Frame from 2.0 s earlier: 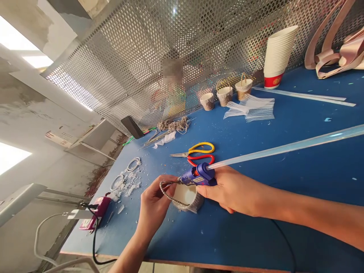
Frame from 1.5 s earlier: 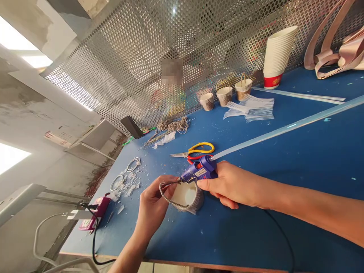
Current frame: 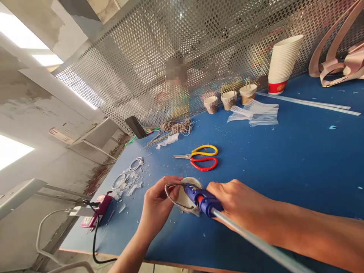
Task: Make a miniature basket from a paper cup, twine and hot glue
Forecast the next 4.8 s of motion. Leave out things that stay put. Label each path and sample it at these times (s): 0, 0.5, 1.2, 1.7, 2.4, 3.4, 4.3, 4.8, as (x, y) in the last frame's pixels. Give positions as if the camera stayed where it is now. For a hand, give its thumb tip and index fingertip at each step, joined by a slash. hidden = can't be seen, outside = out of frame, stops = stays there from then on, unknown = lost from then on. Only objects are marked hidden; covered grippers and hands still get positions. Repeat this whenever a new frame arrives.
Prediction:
blue hot glue gun: (204, 200) (204, 206) (205, 205) (207, 199) (207, 194) (211, 179) (209, 182) (206, 189)
right hand: (213, 206)/(214, 207) (217, 208)/(217, 214) (222, 207)/(219, 214) (217, 203)/(217, 208) (214, 202)/(217, 205) (213, 192)/(220, 204) (213, 192)/(220, 203) (208, 199)/(212, 205)

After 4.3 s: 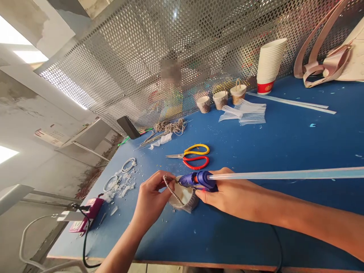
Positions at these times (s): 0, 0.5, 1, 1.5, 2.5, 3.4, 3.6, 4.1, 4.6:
blue hot glue gun: (198, 180) (196, 188) (196, 188) (197, 191) (197, 193) (197, 198) (197, 201) (197, 199) (196, 189)
left hand: (174, 182)/(176, 183) (172, 182)/(175, 184) (170, 185)/(174, 187) (171, 185)/(174, 187) (170, 187)/(173, 187) (169, 187)/(173, 186) (168, 187)/(174, 187) stops
right hand: (202, 191)/(208, 201) (198, 198)/(201, 203) (198, 195)/(206, 203) (199, 198)/(206, 204) (199, 200)/(205, 204) (204, 204)/(207, 207) (208, 206)/(206, 208) (205, 205)/(207, 207) (197, 196)/(209, 203)

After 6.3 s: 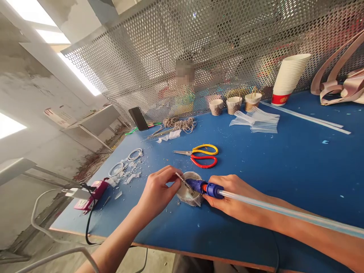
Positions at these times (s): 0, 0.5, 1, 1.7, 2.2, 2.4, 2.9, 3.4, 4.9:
blue hot glue gun: (205, 187) (205, 186) (205, 184) (205, 181) (207, 180) (206, 179) (205, 182) (205, 185) (206, 182)
right hand: (207, 195)/(215, 198) (208, 194)/(215, 197) (206, 193)/(213, 198) (205, 190)/(215, 198) (206, 188)/(215, 199) (206, 188)/(217, 198) (205, 191)/(214, 197) (205, 194)/(214, 197) (206, 190)/(215, 196)

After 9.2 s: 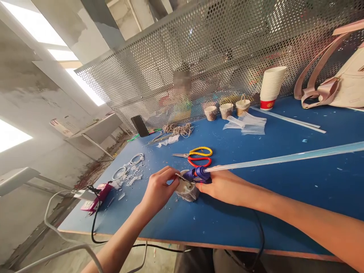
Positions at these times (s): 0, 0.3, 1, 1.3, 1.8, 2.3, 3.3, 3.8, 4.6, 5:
blue hot glue gun: (198, 175) (199, 176) (198, 176) (198, 176) (198, 177) (202, 173) (229, 136) (230, 144) (233, 147) (233, 147)
right hand: (198, 186)/(198, 189) (198, 187)/(198, 190) (198, 186)/(199, 190) (198, 186)/(201, 191) (198, 187)/(198, 191) (202, 182)/(205, 188) (225, 143)/(229, 147) (233, 153)/(239, 150) (193, 193)/(188, 180) (190, 182)/(189, 186)

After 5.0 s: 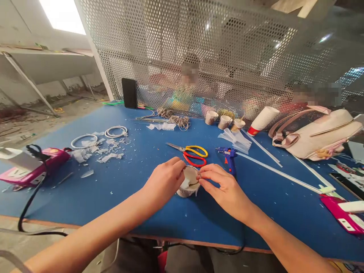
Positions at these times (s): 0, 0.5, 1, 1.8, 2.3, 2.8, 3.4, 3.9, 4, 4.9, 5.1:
paper cup basket with twine handle: (188, 182) (189, 180) (188, 179) (189, 182) (192, 182) (197, 185) (199, 187) (201, 185) (203, 185) (203, 190) (204, 189)
left hand: (178, 172)/(182, 178) (178, 172)/(180, 180) (177, 172)/(181, 179) (172, 184)/(184, 183) (181, 188)/(188, 190) (189, 192)/(195, 194) (188, 193)/(194, 195) (191, 188)/(194, 194) (192, 188)/(195, 193) (189, 183)/(191, 188) (187, 184)/(191, 186)
right hand: (200, 180)/(196, 183) (203, 177)/(198, 181) (202, 177)/(197, 181) (202, 177)/(197, 180) (206, 180)/(199, 178) (211, 178)/(205, 178) (214, 184)/(205, 183) (215, 182)/(207, 181) (216, 183)/(208, 182) (219, 195)/(209, 196) (222, 194)/(209, 193)

